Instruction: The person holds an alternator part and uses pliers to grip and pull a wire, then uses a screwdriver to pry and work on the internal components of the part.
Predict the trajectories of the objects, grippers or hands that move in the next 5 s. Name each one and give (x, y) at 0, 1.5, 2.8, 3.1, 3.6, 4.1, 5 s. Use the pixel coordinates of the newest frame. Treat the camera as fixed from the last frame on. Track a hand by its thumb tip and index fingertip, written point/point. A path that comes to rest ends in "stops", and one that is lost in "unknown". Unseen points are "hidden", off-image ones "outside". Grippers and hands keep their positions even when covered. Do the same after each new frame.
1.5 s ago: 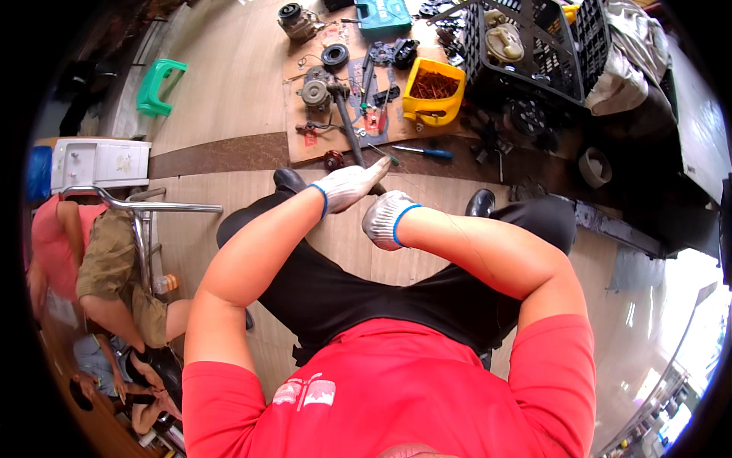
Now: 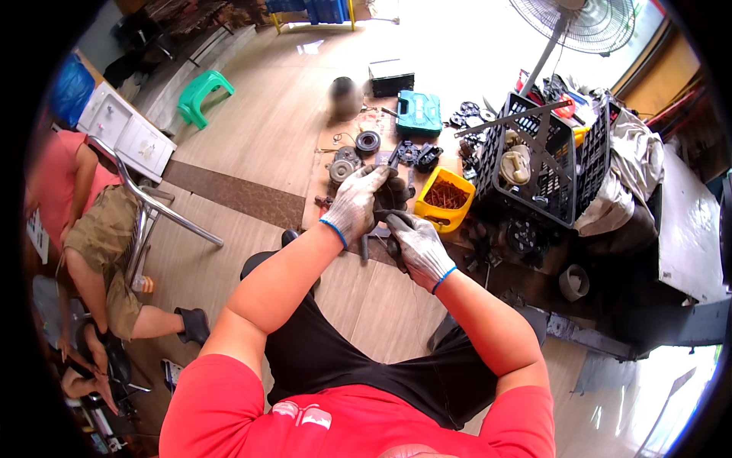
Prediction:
thin copper wire: (383, 192) (378, 184) (359, 179) (361, 169) (355, 166) (377, 186) (386, 188)
left hand: (382, 168)/(393, 172) (372, 156)/(382, 157) (318, 143)/(362, 139) (317, 131)/(363, 123) (321, 133)/(362, 132) (369, 153)/(386, 153) (382, 164)/(392, 173)
right hand: (390, 216)/(379, 218) (386, 204)/(382, 203) (371, 204)/(368, 216) (359, 204)/(356, 218) (386, 198)/(383, 198) (382, 205)/(385, 202) (396, 210)/(395, 221)

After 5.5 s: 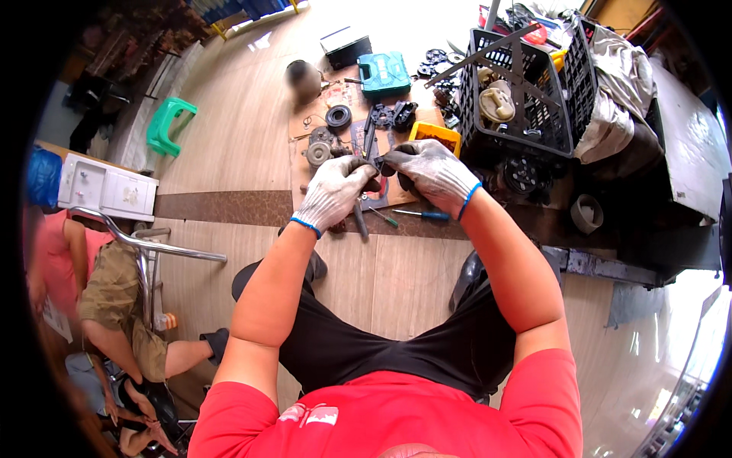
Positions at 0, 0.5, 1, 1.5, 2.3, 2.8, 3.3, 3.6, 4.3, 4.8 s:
thin copper wire: (373, 167) (364, 159) (362, 158) (344, 159) (370, 160) (356, 158) (355, 165) (382, 174) (349, 161) (369, 181)
left hand: (371, 171)/(373, 174) (355, 146)/(365, 144) (351, 143)/(364, 139) (329, 136)/(344, 142) (366, 162)/(370, 164) (339, 140)/(352, 136) (352, 148)/(360, 157) (379, 176)/(383, 186) (330, 141)/(349, 135) (362, 165)/(374, 179)
right hand: (394, 169)/(384, 168) (369, 169)/(371, 173) (366, 181)/(365, 175) (373, 188)/(378, 193) (386, 170)/(388, 173) (366, 182)/(368, 184) (391, 180)/(385, 188) (394, 167)/(398, 179) (372, 201)/(366, 200) (387, 198)/(389, 197)

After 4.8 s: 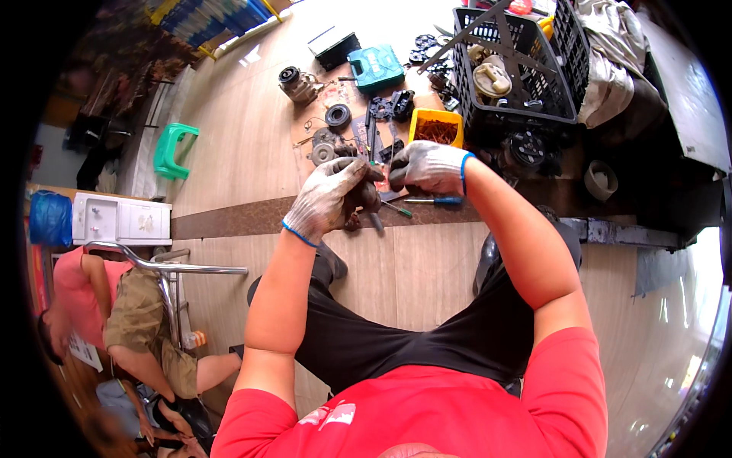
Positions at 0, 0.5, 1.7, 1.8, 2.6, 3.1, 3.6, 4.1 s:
thin copper wire: (368, 174) (372, 169) (349, 164) (360, 169) (368, 164) (345, 157) (377, 188) (351, 167)
left hand: (358, 160)/(373, 172) (361, 157)/(383, 165) (338, 149)/(353, 144) (352, 161)/(368, 161) (360, 164)/(372, 158) (320, 145)/(342, 135) (371, 186)/(384, 186) (345, 151)/(352, 145)
right hand: (390, 189)/(392, 188) (396, 170)/(387, 169) (383, 187)/(384, 187) (389, 184)/(393, 184) (378, 163)/(386, 167) (366, 187)/(374, 193) (390, 178)/(398, 184) (361, 184)/(362, 191)

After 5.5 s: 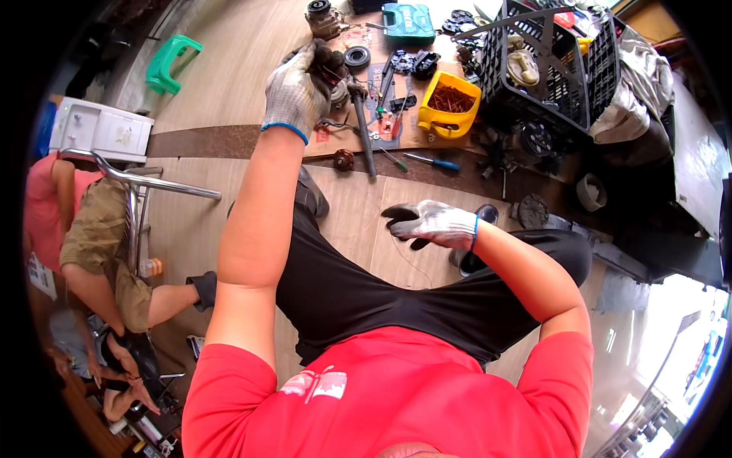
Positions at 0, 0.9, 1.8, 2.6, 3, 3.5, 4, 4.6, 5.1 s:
thin copper wire: (328, 72) (269, 93) (362, 77) (382, 91) (413, 118) (423, 107) (396, 80) (403, 118) (409, 92)
left hand: (305, 48)/(319, 44) (257, 68)/(268, 67) (337, 44)/(354, 41) (357, 57)/(386, 53) (416, 107)/(432, 113) (419, 103)/(418, 112) (374, 68)/(397, 66) (404, 99)/(421, 116) (401, 89)/(408, 92)
right hand: (391, 229)/(385, 219) (552, 348)/(557, 340) (485, 135)/(494, 100) (409, 124)/(403, 119) (452, 114)/(439, 102) (436, 105)/(437, 108) (420, 118)/(411, 115) (433, 125)/(431, 116) (424, 108)/(426, 112)

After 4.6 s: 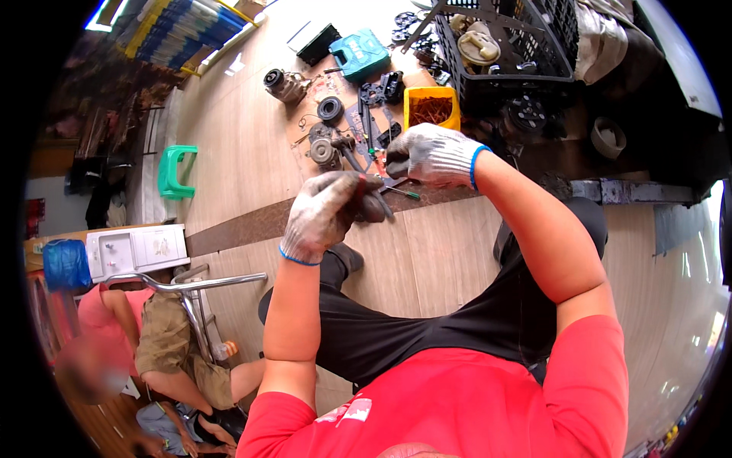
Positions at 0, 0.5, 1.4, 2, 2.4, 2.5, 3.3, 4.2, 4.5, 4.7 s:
thin copper wire: (363, 183) (356, 156) (389, 189) (333, 156) (344, 173) (359, 182) (341, 163) (358, 151) (344, 153) (332, 157)
left hand: (346, 174)/(373, 177) (346, 158)/(359, 152) (384, 191)/(390, 191) (302, 149)/(322, 132) (323, 159)/(353, 159) (342, 167)/(366, 173) (314, 149)/(333, 138) (354, 173)/(355, 147) (316, 146)/(336, 136) (297, 149)/(321, 133)
right hand: (398, 170)/(394, 159) (373, 168)/(383, 164) (390, 170)/(395, 169) (366, 185)/(367, 189) (389, 183)/(393, 177) (391, 180)/(395, 174) (383, 197)/(363, 193) (384, 181)/(365, 177) (375, 186)/(371, 183) (371, 198)/(368, 193)

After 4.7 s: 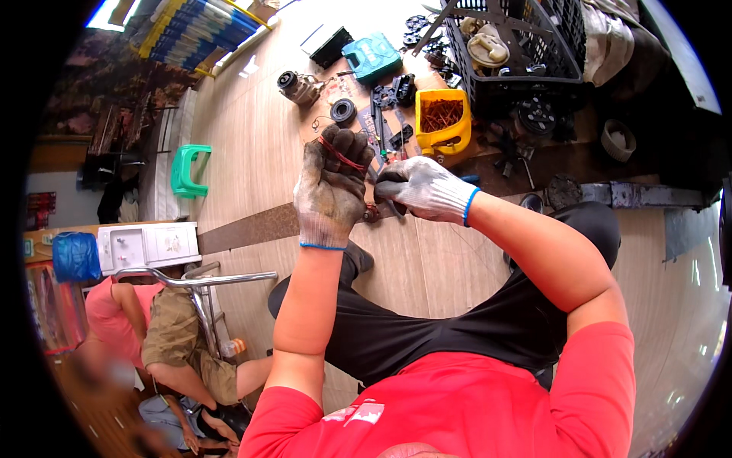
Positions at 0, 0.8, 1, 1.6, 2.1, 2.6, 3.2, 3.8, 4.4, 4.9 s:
thin copper wire: (341, 156) (385, 171) (361, 161) (351, 165) (372, 163) (347, 165) (391, 182) (367, 162) (355, 170) (384, 181)
left hand: (307, 147)/(330, 132) (379, 174)/(388, 174) (343, 153)/(361, 144) (330, 156)/(362, 155) (359, 158)/(374, 155) (308, 149)/(335, 137) (387, 174)/(394, 182) (349, 152)/(369, 147) (323, 148)/(347, 138) (353, 161)/(374, 158)
right hand: (379, 196)/(377, 191) (396, 167)/(399, 168) (391, 184)/(379, 180) (399, 189)/(407, 191) (390, 181)/(386, 186) (396, 195)/(378, 198) (412, 175)/(403, 173) (398, 191)/(381, 186) (393, 193)/(385, 188) (404, 186)/(394, 182)

